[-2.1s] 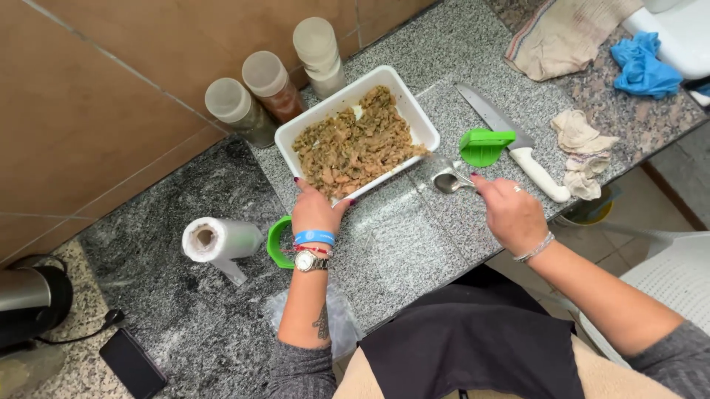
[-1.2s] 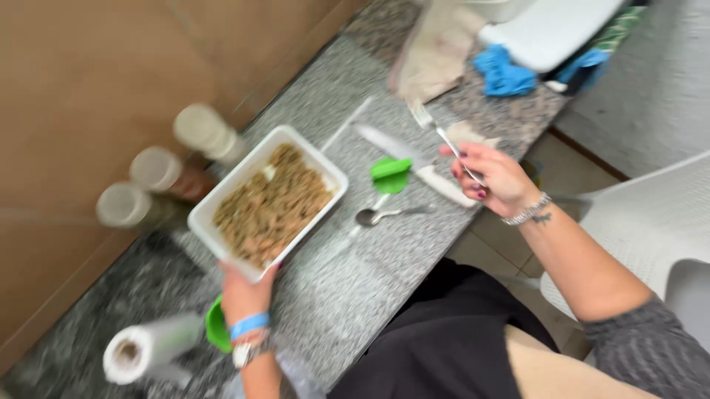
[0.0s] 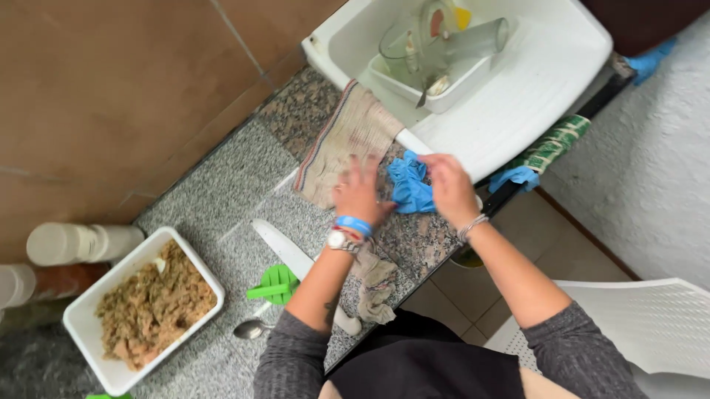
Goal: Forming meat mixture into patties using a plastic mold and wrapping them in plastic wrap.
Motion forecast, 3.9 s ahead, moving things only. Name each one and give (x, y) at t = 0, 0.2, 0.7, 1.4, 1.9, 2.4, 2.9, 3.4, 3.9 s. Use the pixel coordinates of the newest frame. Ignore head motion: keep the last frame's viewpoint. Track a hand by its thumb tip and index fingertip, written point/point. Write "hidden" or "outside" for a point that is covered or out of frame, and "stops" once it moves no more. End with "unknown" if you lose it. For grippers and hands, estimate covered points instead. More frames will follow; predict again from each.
metal spoon: (255, 328) (255, 328) (255, 328) (255, 328) (230, 313) (205, 300) (124, 335) (54, 360) (32, 381)
small crumpled striped rag: (375, 283) (375, 283) (375, 283) (350, 276) (241, 395) (191, 378) outside outside outside
large beige dish towel: (346, 142) (351, 138) (368, 139) (399, 144) stops
left hand: (391, 211)/(370, 161) (341, 202)/(343, 179) (341, 188)/(332, 189) (347, 290)/(356, 267) (261, 398)/(261, 374) (214, 356)/(207, 342) (181, 377)/(164, 354) (73, 375)/outside (65, 382)/outside
right hand: (430, 168)/(427, 149) (377, 188)/(350, 168) (361, 179)/(363, 177) (355, 269)/(351, 257) (255, 328)/(257, 309) (232, 317)/(241, 308) (170, 343)/(149, 338) (85, 371)/(70, 355) (58, 391)/(51, 372)

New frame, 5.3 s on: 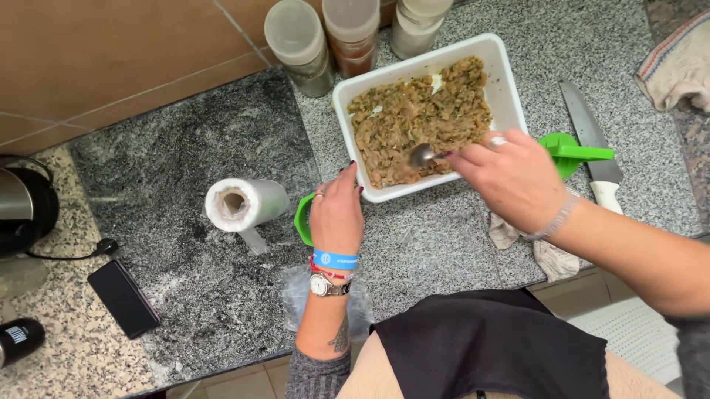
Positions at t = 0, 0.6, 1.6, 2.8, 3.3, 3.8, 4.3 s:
metal spoon: (435, 156) (416, 115) (492, 150) (475, 148) (469, 150) (470, 152) (454, 152)
small food scrap: hidden hidden hidden (362, 129) (334, 139) (325, 139) (325, 139)
left hand: (358, 189)/(354, 163) (350, 192)/(346, 168) (394, 141)/(388, 145) (350, 132)/(348, 132) (322, 137)/(323, 139) (331, 135)/(321, 132) (380, 202)/(350, 157)
right hand: (475, 172)/(452, 160) (445, 124)/(425, 121) (538, 183)/(514, 164) (520, 177)/(499, 163) (515, 177)/(495, 163) (515, 179)/(495, 166) (485, 161)/(466, 157)

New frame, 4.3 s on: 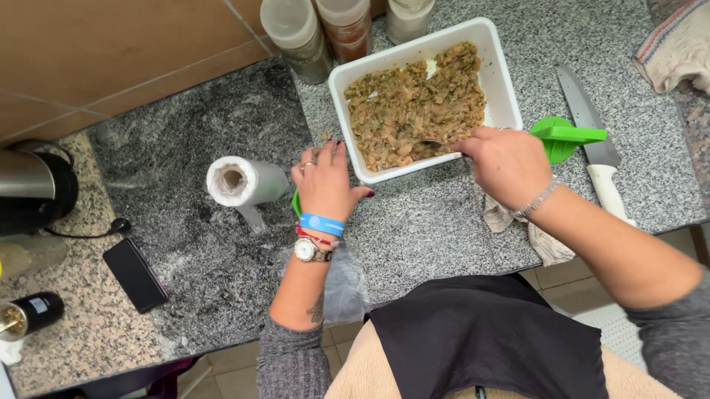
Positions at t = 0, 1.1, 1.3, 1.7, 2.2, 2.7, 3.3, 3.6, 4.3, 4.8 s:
metal spoon: (442, 145) (402, 141) (408, 145) (399, 144) (377, 160) (403, 163) (488, 160) (452, 142) (429, 147) (479, 219)
portion of meat mixture: hidden hidden hidden hidden hidden (368, 155) (457, 141) (418, 129) (393, 129) (453, 205)
left hand: (369, 193)/(341, 147) (365, 188)/(342, 155) (366, 185)/(340, 153) (365, 182)/(338, 150) (365, 182)/(338, 151) (361, 187)/(339, 148) (366, 194)/(353, 165) (374, 188)/(360, 165) (352, 186)/(354, 167) (405, 235)/(386, 195)
right hand: (470, 155)/(453, 150) (441, 174)/(415, 154) (426, 177)/(416, 160) (420, 174)/(407, 158) (390, 170)/(386, 167) (423, 170)/(410, 164) (519, 176)/(501, 168) (472, 149)/(460, 140) (450, 156)/(435, 152) (507, 241)/(494, 225)

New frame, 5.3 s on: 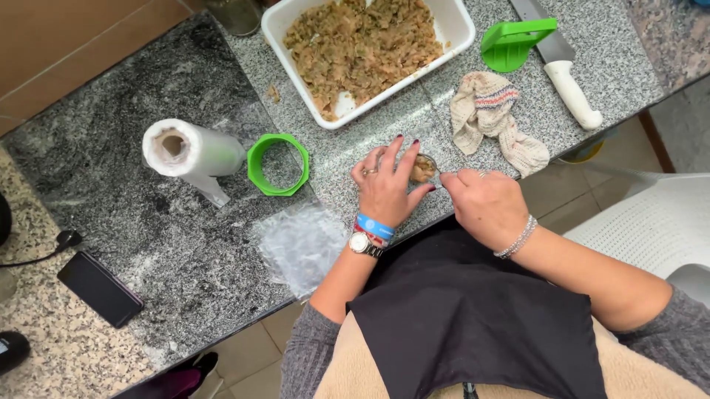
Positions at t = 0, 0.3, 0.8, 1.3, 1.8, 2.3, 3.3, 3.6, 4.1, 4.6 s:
metal spoon: (435, 174) (434, 171) (431, 168) (430, 159) (440, 163) (454, 157) (421, 35) (430, 49) stops
small crumpled striped rag: (493, 120) (493, 120) (493, 120) (493, 120) (493, 120) (493, 120) (493, 120) (496, 95) (502, 112) (515, 97)
portion of meat mixture: (420, 168) (419, 169) (417, 167) (406, 168) (404, 163) (411, 158) (408, 164) stops
left hand: (430, 188)/(413, 144) (424, 185)/(409, 160) (423, 178)/(424, 162) (409, 179)/(405, 163) (415, 176)/(397, 163) (417, 171)/(407, 151) (439, 148)/(430, 124) (479, 110)/(480, 86) (471, 97)/(469, 99) (446, 168)/(439, 153)
right hand: (455, 193)/(444, 181) (454, 187)/(444, 176) (450, 190)/(441, 180) (454, 176)/(449, 172) (471, 170)/(461, 167) (495, 155)/(483, 150) (463, 47)/(452, 37) (531, 86)/(516, 64) (521, 95)/(519, 90) (476, 121)/(465, 115)

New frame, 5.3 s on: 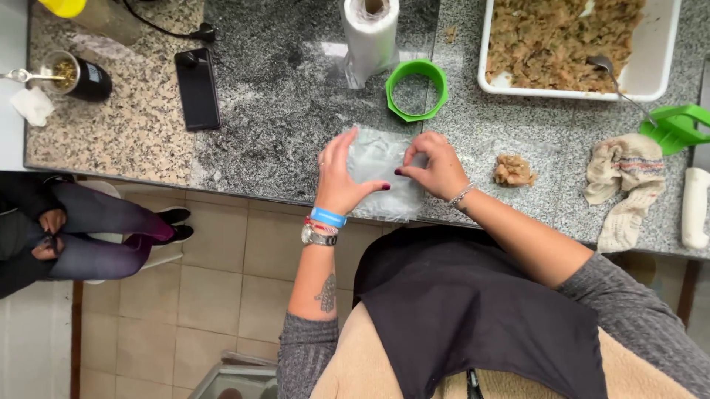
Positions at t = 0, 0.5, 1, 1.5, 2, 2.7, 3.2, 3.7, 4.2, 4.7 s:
green ring mold: (416, 91) (416, 91) (416, 91) (416, 91) (416, 91) (416, 91) (399, 94) (500, 172) (493, 170) (499, 173)
clear plastic sheet: (383, 172) (392, 178) (424, 203) (502, 157) (502, 147) (507, 157) (505, 166) (510, 168) (500, 169) (502, 173)
left hand: (379, 174)/(353, 134) (374, 173)/(378, 153) (400, 189)/(410, 194) (479, 130)/(476, 131) (479, 128)/(472, 127) (477, 128)/(468, 125) (428, 115)/(379, 74) (508, 206)/(500, 136) stops
right hand: (401, 171)/(411, 163) (417, 160)/(414, 156) (456, 207)/(453, 194) (544, 142)/(543, 147) (531, 139)/(541, 143) (536, 141)/(566, 144) (532, 140)/(534, 140) (537, 169)/(532, 155) (526, 168)/(522, 160) (637, 142)/(675, 138)

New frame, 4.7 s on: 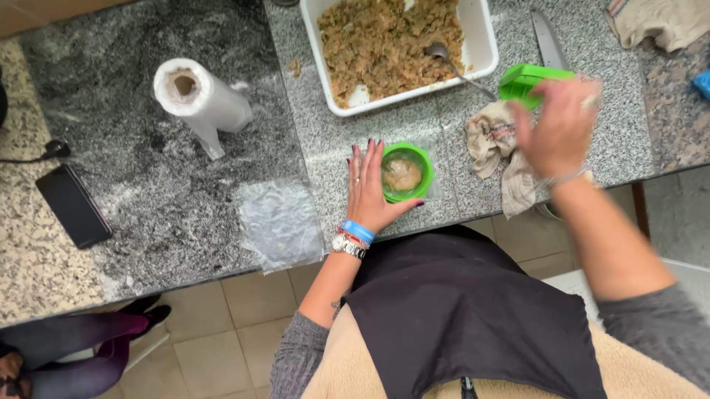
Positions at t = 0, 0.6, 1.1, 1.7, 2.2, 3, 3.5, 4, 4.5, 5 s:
green patty press with handle: (528, 84) (465, 134) (381, 167) (381, 153) (383, 157) (388, 163) (388, 164) (556, 82) (520, 83) (659, 12)
left hand: (420, 204)/(380, 144) (419, 206)/(387, 145) (406, 196)/(379, 139) (393, 193)/(378, 136) (397, 194)/(378, 139) (396, 197)/(381, 143) (396, 196)/(379, 142) (408, 203)/(375, 138) (421, 221)/(377, 151) (549, 253)/(555, 245)
right hand: (504, 109)/(531, 97) (478, 164)/(484, 151) (401, 200)/(413, 186) (389, 196)/(404, 184) (386, 199)/(403, 187) (386, 202)/(403, 190) (385, 200)/(400, 188) (562, 78)/(577, 89) (531, 52)/(538, 50) (573, 233)/(566, 244)

